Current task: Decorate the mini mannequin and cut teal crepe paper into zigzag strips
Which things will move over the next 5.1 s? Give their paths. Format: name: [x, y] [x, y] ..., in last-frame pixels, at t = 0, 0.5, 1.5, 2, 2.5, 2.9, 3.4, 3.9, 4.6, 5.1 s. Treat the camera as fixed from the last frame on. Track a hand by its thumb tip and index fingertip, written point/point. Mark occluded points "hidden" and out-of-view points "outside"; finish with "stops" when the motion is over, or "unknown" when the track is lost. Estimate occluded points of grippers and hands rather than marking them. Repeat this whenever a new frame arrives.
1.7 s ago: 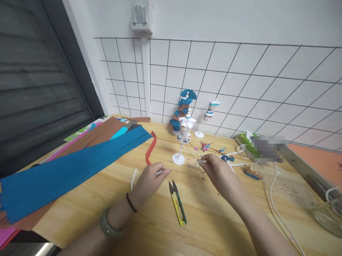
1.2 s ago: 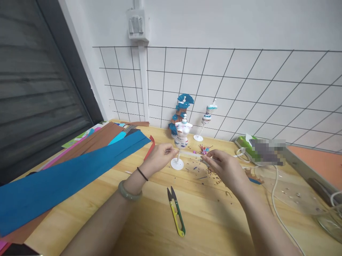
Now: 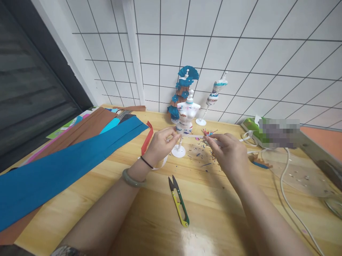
white mini mannequin on a stand: [186, 121] [186, 121] [185, 123] [185, 129] [185, 130] [186, 129] [187, 128] [187, 127] [191, 125] [193, 123]
roll of white double-sided tape: hidden hidden [212, 146] [215, 148] [215, 149] [215, 151] [217, 153] [216, 154] [215, 150] [212, 151]
white tape backing strip: [162, 163] [163, 162] [166, 159] [167, 159] [168, 162] [169, 160] [169, 159] [168, 159] [168, 159] [171, 159]
left hand: [179, 136]/[178, 141] [179, 135]/[178, 140] [183, 133]/[178, 140] [185, 136]/[178, 141] [183, 137]/[177, 143] [185, 137]/[177, 142] [185, 136]/[178, 140] [185, 135]/[178, 140] [188, 132]/[181, 139] [188, 132]/[183, 138]
right hand: [206, 138]/[208, 139] [207, 138]/[208, 140] [210, 137]/[210, 139] [213, 138]/[213, 139] [207, 146]/[206, 148] [209, 142]/[208, 145] [210, 144]/[213, 151] [211, 144]/[213, 152] [210, 140]/[209, 145] [210, 140]/[206, 145]

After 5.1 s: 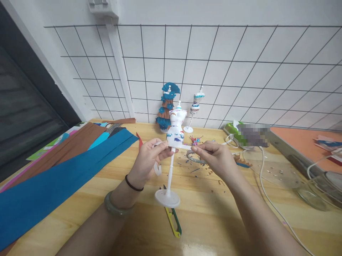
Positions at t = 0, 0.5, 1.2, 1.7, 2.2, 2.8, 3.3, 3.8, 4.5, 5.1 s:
white mini mannequin on a stand: [175, 134] [178, 139] [178, 142] [177, 142] [178, 149] [180, 148] [179, 149] [182, 144] [179, 142] [182, 144]
roll of white double-sided tape: [196, 157] [194, 158] [193, 166] [194, 167] [192, 176] [195, 175] [197, 173] [200, 170] [194, 168] [195, 168]
white tape backing strip: [157, 169] [161, 174] [164, 183] [164, 183] [171, 189] [176, 200] [180, 210] [176, 193] [168, 186] [169, 185]
left hand: [171, 142]/[167, 148] [170, 144]/[172, 148] [169, 148]/[176, 147] [170, 150]/[176, 150] [175, 153]/[180, 157] [178, 148]/[176, 149] [169, 143]/[181, 152] [183, 157]/[170, 139] [178, 153]/[180, 146] [182, 155]/[183, 149]
right hand: [193, 147]/[191, 152] [190, 148]/[189, 152] [187, 152]/[183, 157] [186, 154]/[183, 161] [184, 160]/[175, 156] [184, 157]/[179, 162] [184, 156]/[180, 157] [187, 153]/[191, 164] [186, 153]/[188, 164] [186, 152]/[188, 164]

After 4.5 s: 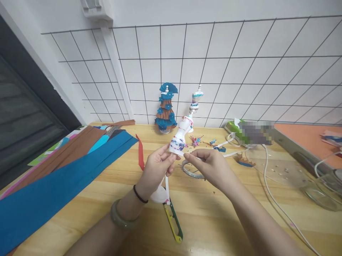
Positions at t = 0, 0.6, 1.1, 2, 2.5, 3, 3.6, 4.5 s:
white mini mannequin on a stand: [178, 143] [180, 145] [180, 144] [182, 146] [180, 147] [180, 147] [176, 144] [169, 144]
roll of white double-sided tape: [194, 169] [194, 169] [195, 172] [195, 173] [191, 172] [191, 171] [189, 170] [181, 186]
white tape backing strip: [167, 189] [168, 188] [168, 187] [174, 183] [178, 178] [180, 177] [169, 179] hidden
left hand: [177, 154]/[178, 147] [181, 156]/[182, 150] [181, 156]/[181, 149] [181, 160]/[185, 157] [175, 150]/[179, 160] [180, 154]/[178, 156] [171, 148]/[174, 147] [163, 147]/[169, 150]
right hand: [185, 154]/[187, 166] [185, 154]/[187, 165] [184, 154]/[187, 166] [186, 155]/[182, 164] [182, 158]/[183, 168] [182, 157]/[183, 167] [182, 157]/[179, 146] [183, 162]/[182, 175]

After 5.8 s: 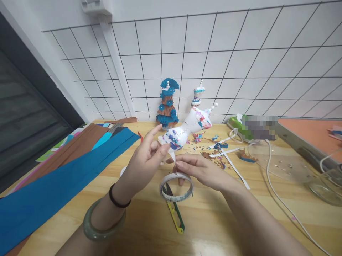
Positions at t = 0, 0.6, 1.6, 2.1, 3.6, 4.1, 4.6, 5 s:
white mini mannequin on a stand: [175, 138] [169, 135] [175, 142] [178, 145] [186, 156] [186, 143] [188, 138] [192, 133]
roll of white double-sided tape: [176, 187] [184, 170] [188, 170] [192, 174] [190, 179] [193, 167] [197, 162] [196, 156]
white tape backing strip: hidden hidden hidden hidden hidden [161, 151] [196, 173] [196, 186]
left hand: [169, 147]/[163, 126] [164, 138]/[167, 143] [171, 150]/[173, 156] [173, 149]/[178, 157] [179, 155]/[168, 168] [158, 139]/[147, 158] [208, 213]/[193, 223] [208, 220]/[199, 233]
right hand: [177, 163]/[171, 172] [176, 157]/[178, 170] [180, 154]/[187, 168] [181, 155]/[184, 169] [188, 164]/[186, 169] [187, 150]/[195, 159] [189, 145]/[192, 151] [194, 140]/[194, 146]

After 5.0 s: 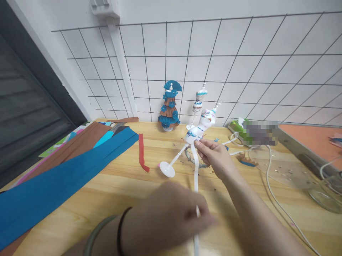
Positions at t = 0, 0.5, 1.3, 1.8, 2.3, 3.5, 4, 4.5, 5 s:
white mini mannequin on a stand: [193, 135] [181, 141] [175, 139] [171, 137] [169, 138] [165, 137] [167, 141] [171, 147] [176, 150]
roll of white double-sided tape: [197, 157] [186, 166] [175, 166] [170, 168] [166, 172] [162, 167] [160, 171] [165, 178] [167, 180]
yellow and green thread snips: [173, 209] [173, 209] [173, 209] [173, 209] [173, 209] [158, 193] [179, 159] [177, 162] [179, 164]
white tape backing strip: [196, 186] [187, 206] [180, 215] stops
left hand: [208, 220]/[198, 233] [179, 153]/[183, 156] [170, 149]/[174, 148] [172, 151]/[171, 150] [170, 155]/[169, 147] [165, 153]/[165, 145] [166, 155]/[165, 151] [170, 161]/[169, 156] [174, 166]/[172, 159]
right hand: [195, 141]/[195, 148] [184, 148]/[182, 156] [175, 159]/[179, 166] [172, 164]/[175, 172] [166, 172]/[170, 178] [170, 204]/[162, 204] [182, 159]/[178, 167] [183, 165]/[177, 166] [184, 165]/[188, 174]

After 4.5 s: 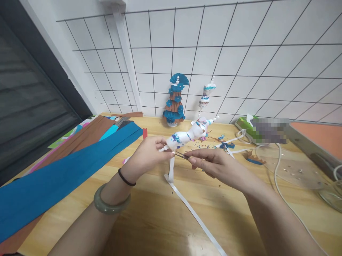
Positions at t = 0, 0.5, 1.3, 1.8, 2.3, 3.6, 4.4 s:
white mini mannequin on a stand: [177, 141] [182, 144] [186, 151] [187, 151] [188, 151] [175, 136] [175, 136]
roll of white double-sided tape: [171, 171] [172, 173] [179, 187] [179, 190] [178, 192] [180, 182] [203, 157]
yellow and green thread snips: [183, 156] [186, 158] [189, 163] [189, 163] [189, 164] [182, 165] [182, 165]
white tape backing strip: [194, 215] [194, 215] [194, 215] [194, 215] [194, 215] [194, 215] [186, 211]
left hand: [176, 155]/[175, 150] [180, 160]/[178, 153] [186, 170]/[183, 162] [189, 173]/[187, 164] [191, 173]/[186, 165] [178, 149]/[174, 149] [183, 150]/[177, 151]
right hand: [190, 159]/[183, 160] [190, 160]/[193, 168] [194, 163]/[203, 176] [194, 164]/[207, 176] [195, 164]/[205, 176] [178, 177]/[190, 186] [209, 170]/[218, 179]

